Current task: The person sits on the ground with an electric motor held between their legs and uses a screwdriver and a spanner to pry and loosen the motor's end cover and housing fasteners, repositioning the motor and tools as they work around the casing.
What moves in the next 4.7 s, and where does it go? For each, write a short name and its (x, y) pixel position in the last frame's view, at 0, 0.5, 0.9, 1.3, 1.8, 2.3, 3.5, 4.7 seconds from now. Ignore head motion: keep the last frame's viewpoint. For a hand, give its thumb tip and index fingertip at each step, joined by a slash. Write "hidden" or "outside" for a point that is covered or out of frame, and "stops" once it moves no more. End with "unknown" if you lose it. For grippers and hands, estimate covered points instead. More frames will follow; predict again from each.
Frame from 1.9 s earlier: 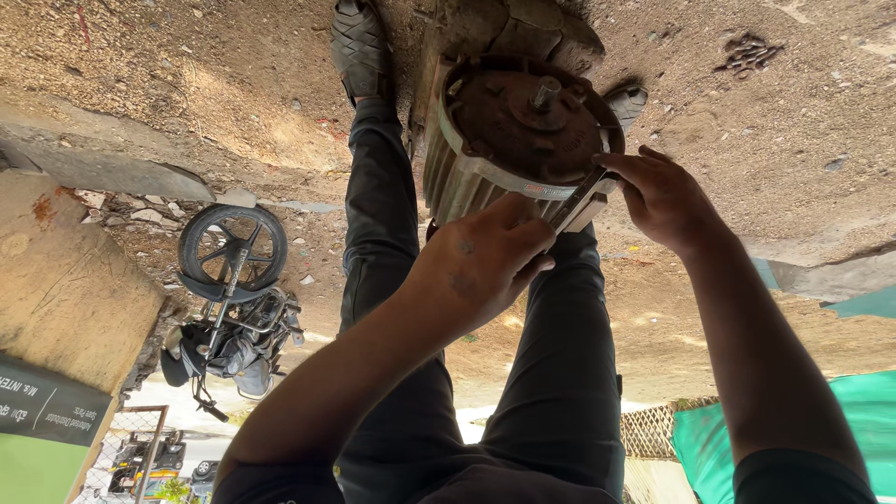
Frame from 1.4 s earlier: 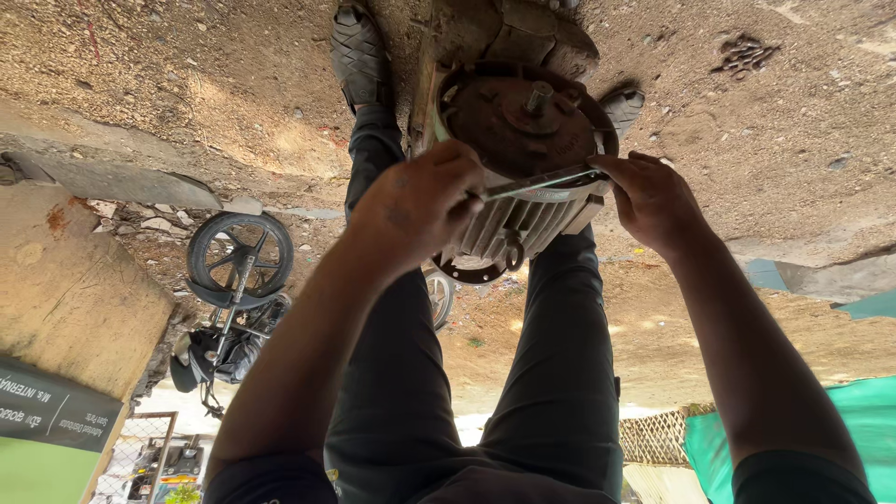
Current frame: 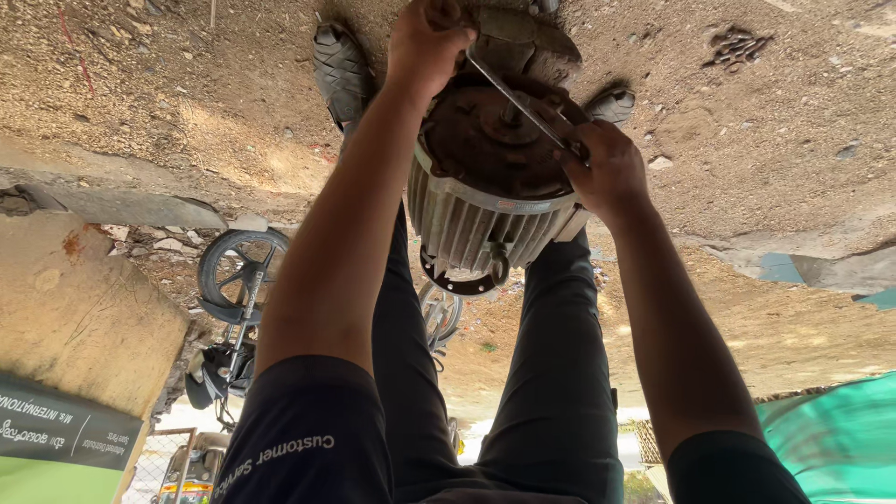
long steel ring spanner: (510, 97) (483, 96) (598, 161) (711, 90) (601, 93) (575, 59) (531, 124) (613, 141)
left hand: (473, 22)/(460, 10) (426, 23)/(424, 5) (597, 261)/(595, 246) (525, 201)/(515, 176) (521, 135)/(509, 106) outside (587, 197)/(566, 155) (571, 195)/(565, 187)
right hand: (562, 156)/(571, 138) (554, 141)/(558, 122) (630, 100)/(616, 80) (613, 131)/(630, 137) (548, 171)/(542, 155) (549, 144)/(562, 126) (550, 161)/(538, 143) (635, 102)/(640, 99)

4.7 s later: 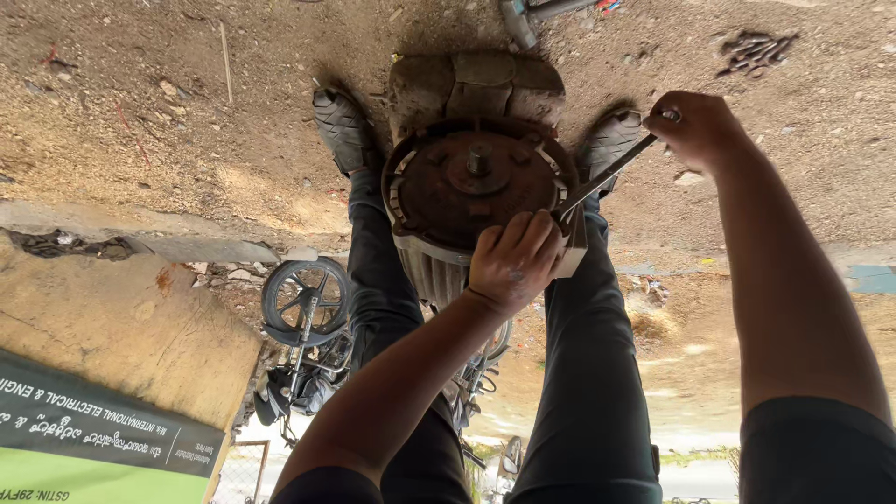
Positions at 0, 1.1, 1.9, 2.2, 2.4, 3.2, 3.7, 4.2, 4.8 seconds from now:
long steel ring spanner: (612, 169) (656, 215) (658, 231) (667, 229) (674, 239) (669, 223) (646, 151) (587, 149) (595, 152)
left hand: (557, 235)/(549, 227) (552, 237)/(541, 218) (557, 237)/(546, 210) (563, 232)/(552, 213) (565, 224)/(557, 212) (583, 200)/(590, 180) (555, 218)/(559, 180) (548, 246)/(545, 224) (555, 238)/(533, 225)
right hand: (642, 121)/(650, 117) (743, 208)/(760, 224) (732, 234)/(752, 251) (747, 236)/(768, 255) (752, 257)/(772, 275) (740, 224)/(763, 237) (718, 82)/(737, 88) (594, 69)/(609, 67) (620, 94)/(633, 91)

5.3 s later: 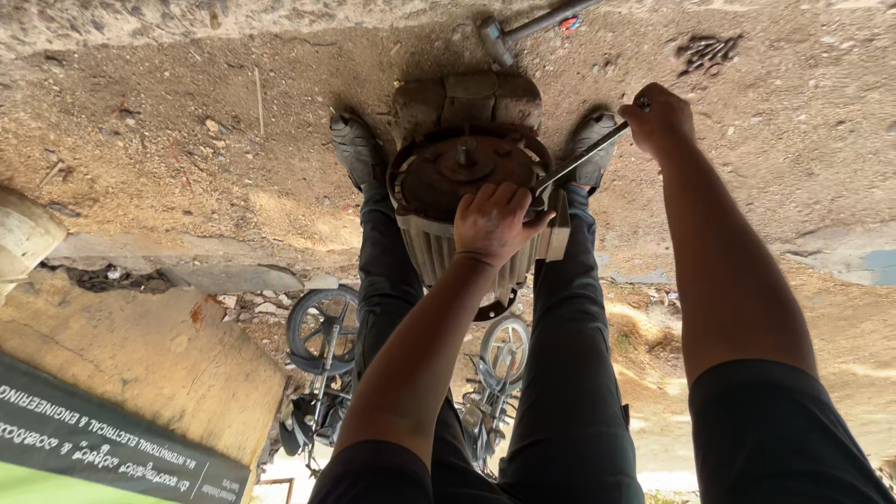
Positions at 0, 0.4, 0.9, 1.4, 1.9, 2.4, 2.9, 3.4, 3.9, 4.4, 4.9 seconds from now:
long steel ring spanner: (588, 151) (597, 154) (595, 161) (605, 176) (603, 182) (560, 117) (535, 154) (616, 189) (607, 185) (618, 181) (590, 149)
finned electric motor with rusty end cover: (469, 213) (469, 213) (469, 213) (469, 225) (478, 220) (493, 220) (482, 223) (489, 225) (490, 228) (489, 226) (485, 219)
left hand: (551, 212)/(518, 209) (550, 210)/(518, 199) (549, 209)/(521, 197) (553, 215)/(527, 195) (568, 214)/(546, 185) (527, 115)/(533, 102) (452, 150)/(431, 141) (455, 147)/(444, 121) (455, 153)/(441, 127) (449, 151)/(445, 128) (439, 149)/(422, 131)
right hand: (618, 106)/(636, 103) (640, 114)/(660, 110) (648, 124)/(658, 121) (659, 145)/(671, 149) (622, 171)/(649, 171) (568, 131)/(577, 140) (550, 171)/(560, 169) (600, 200)/(589, 207) (587, 196)/(583, 194) (586, 202)/(585, 193) (574, 180)/(566, 170)

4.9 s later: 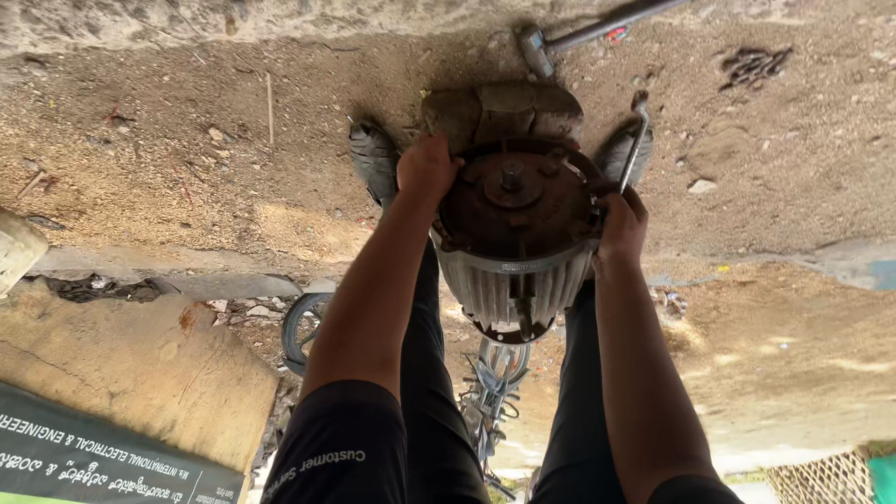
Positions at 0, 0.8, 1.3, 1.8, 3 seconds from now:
long steel ring spanner: (629, 165) (651, 167) (609, 181) (589, 179) (587, 175)
left hand: (463, 161)/(445, 141) (466, 160)/(458, 145) (473, 152)/(458, 150) (466, 152)/(462, 163) (460, 154)/(459, 151)
right hand: (610, 198)/(601, 187) (630, 187)/(618, 181) (598, 183)/(598, 185) (589, 185)/(590, 192) (588, 182)/(589, 191)

